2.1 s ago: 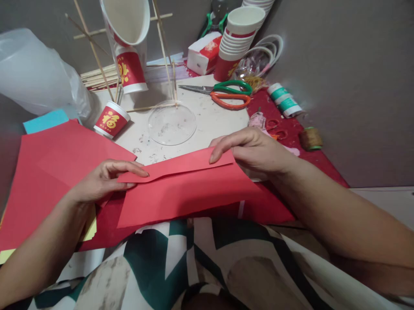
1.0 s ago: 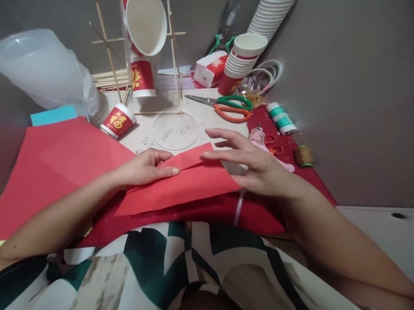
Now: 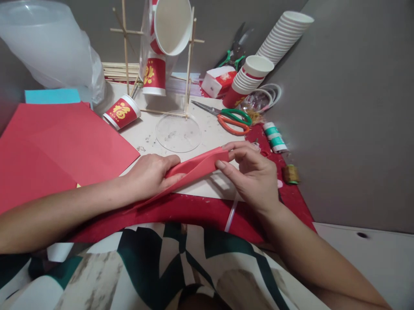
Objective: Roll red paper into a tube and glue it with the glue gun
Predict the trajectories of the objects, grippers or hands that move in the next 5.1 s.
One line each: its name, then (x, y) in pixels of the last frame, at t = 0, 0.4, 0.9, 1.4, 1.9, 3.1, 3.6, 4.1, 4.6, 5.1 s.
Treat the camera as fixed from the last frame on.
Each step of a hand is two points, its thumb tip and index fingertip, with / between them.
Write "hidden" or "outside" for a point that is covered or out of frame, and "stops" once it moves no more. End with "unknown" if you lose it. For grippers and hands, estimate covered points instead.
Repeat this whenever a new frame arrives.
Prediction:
red paper sheet (rolled and folded): (184, 177) (185, 182) (206, 160) (228, 136) (230, 138) (215, 139) (213, 137) (205, 131) (203, 137) (207, 139)
left hand: (185, 175)/(173, 178) (187, 179)/(174, 181) (162, 118)/(161, 127) (168, 123)/(147, 128) (168, 149)/(180, 136) (157, 130)/(139, 149) (162, 120)/(147, 102) (150, 114)/(140, 101) (156, 121)/(144, 114) (162, 125)/(151, 129)
right hand: (217, 162)/(224, 164) (213, 160)/(217, 155) unknown

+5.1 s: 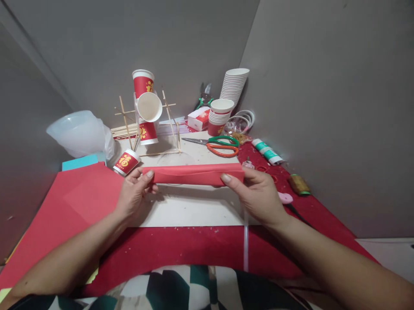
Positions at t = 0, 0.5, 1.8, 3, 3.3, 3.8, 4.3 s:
red paper sheet (rolled and folded): (192, 175) (190, 175) (220, 155) (201, 175) (195, 177) (194, 179) (198, 186)
left hand: (155, 171)/(151, 174) (161, 173)/(159, 182) (179, 200)/(173, 179) (164, 177)/(162, 176) (161, 175)/(160, 180) (162, 176)/(161, 182) (140, 163)/(136, 159)
right hand: (217, 175)/(216, 176) (216, 176)/(212, 176) (244, 155)/(246, 156) (226, 174)/(226, 176) (221, 176)/(220, 179) (217, 179)/(217, 183) (218, 181)/(222, 187)

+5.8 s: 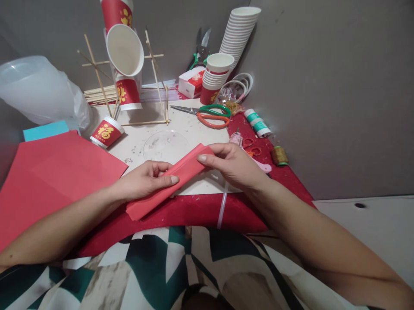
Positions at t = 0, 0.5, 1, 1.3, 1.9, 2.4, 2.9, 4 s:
left hand: (185, 179)/(182, 183) (182, 175)/(180, 183) (182, 174)/(182, 185) (182, 175)/(181, 185) (178, 181)/(183, 185) (179, 177)/(178, 186) (176, 176)/(179, 184) (182, 177)/(187, 174)

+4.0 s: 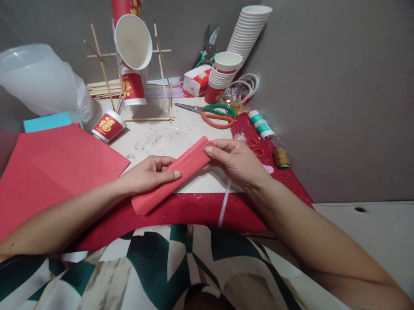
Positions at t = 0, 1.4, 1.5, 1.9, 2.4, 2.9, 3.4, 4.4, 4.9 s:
red paper sheet (rolled and folded): (175, 175) (200, 126) (200, 126) (198, 125) (198, 124) (197, 122) (196, 122) (193, 118) (217, 182)
left hand: (186, 174)/(190, 172) (147, 128)/(159, 144) (144, 129)/(161, 141) (154, 135)/(159, 139) (155, 130)/(154, 135) (149, 126)/(153, 132) (149, 127)/(155, 130) (133, 126)/(139, 133) (159, 221)/(154, 215)
right hand: (202, 148)/(199, 154) (243, 115)/(239, 114) (242, 115)/(239, 114) (243, 114)/(239, 115) (251, 113)/(249, 117) (242, 118)/(240, 115) (245, 116)/(242, 115) unknown

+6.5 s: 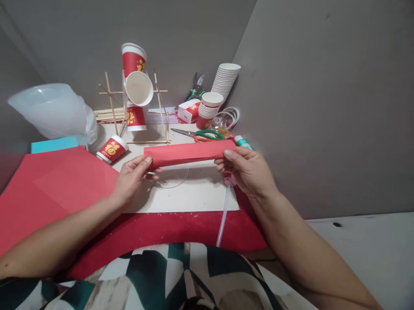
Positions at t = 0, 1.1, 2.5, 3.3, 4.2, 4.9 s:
red paper sheet (rolled and folded): (190, 152) (180, 187) (182, 192) (186, 170) (187, 199) (188, 181)
left hand: (156, 158)/(159, 161) (179, 190)/(178, 191) unknown
right hand: (223, 150)/(221, 156) (205, 170)/(206, 175) (210, 166)/(209, 169) (207, 164)/(197, 149) (198, 184)/(196, 178) (197, 179)/(195, 171)

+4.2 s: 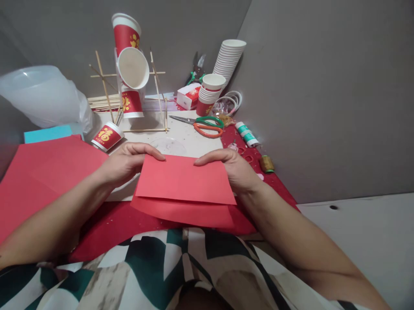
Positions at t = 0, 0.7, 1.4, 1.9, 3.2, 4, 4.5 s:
red paper sheet (rolled and folded): (184, 185) (186, 167) (192, 177) (182, 180) (176, 192) (183, 155) (175, 157)
left hand: (160, 160)/(161, 159) (164, 158)/(166, 150) (153, 158)/(169, 141) (165, 150)/(163, 165) (181, 162)/(168, 179) (151, 132)/(156, 141) (166, 154)/(164, 166)
right hand: (196, 169)/(195, 164) (195, 165)/(193, 158) (204, 161)/(206, 163) (198, 171)/(195, 177) (180, 177)/(195, 187) (198, 150)/(196, 157) (202, 147)/(195, 162)

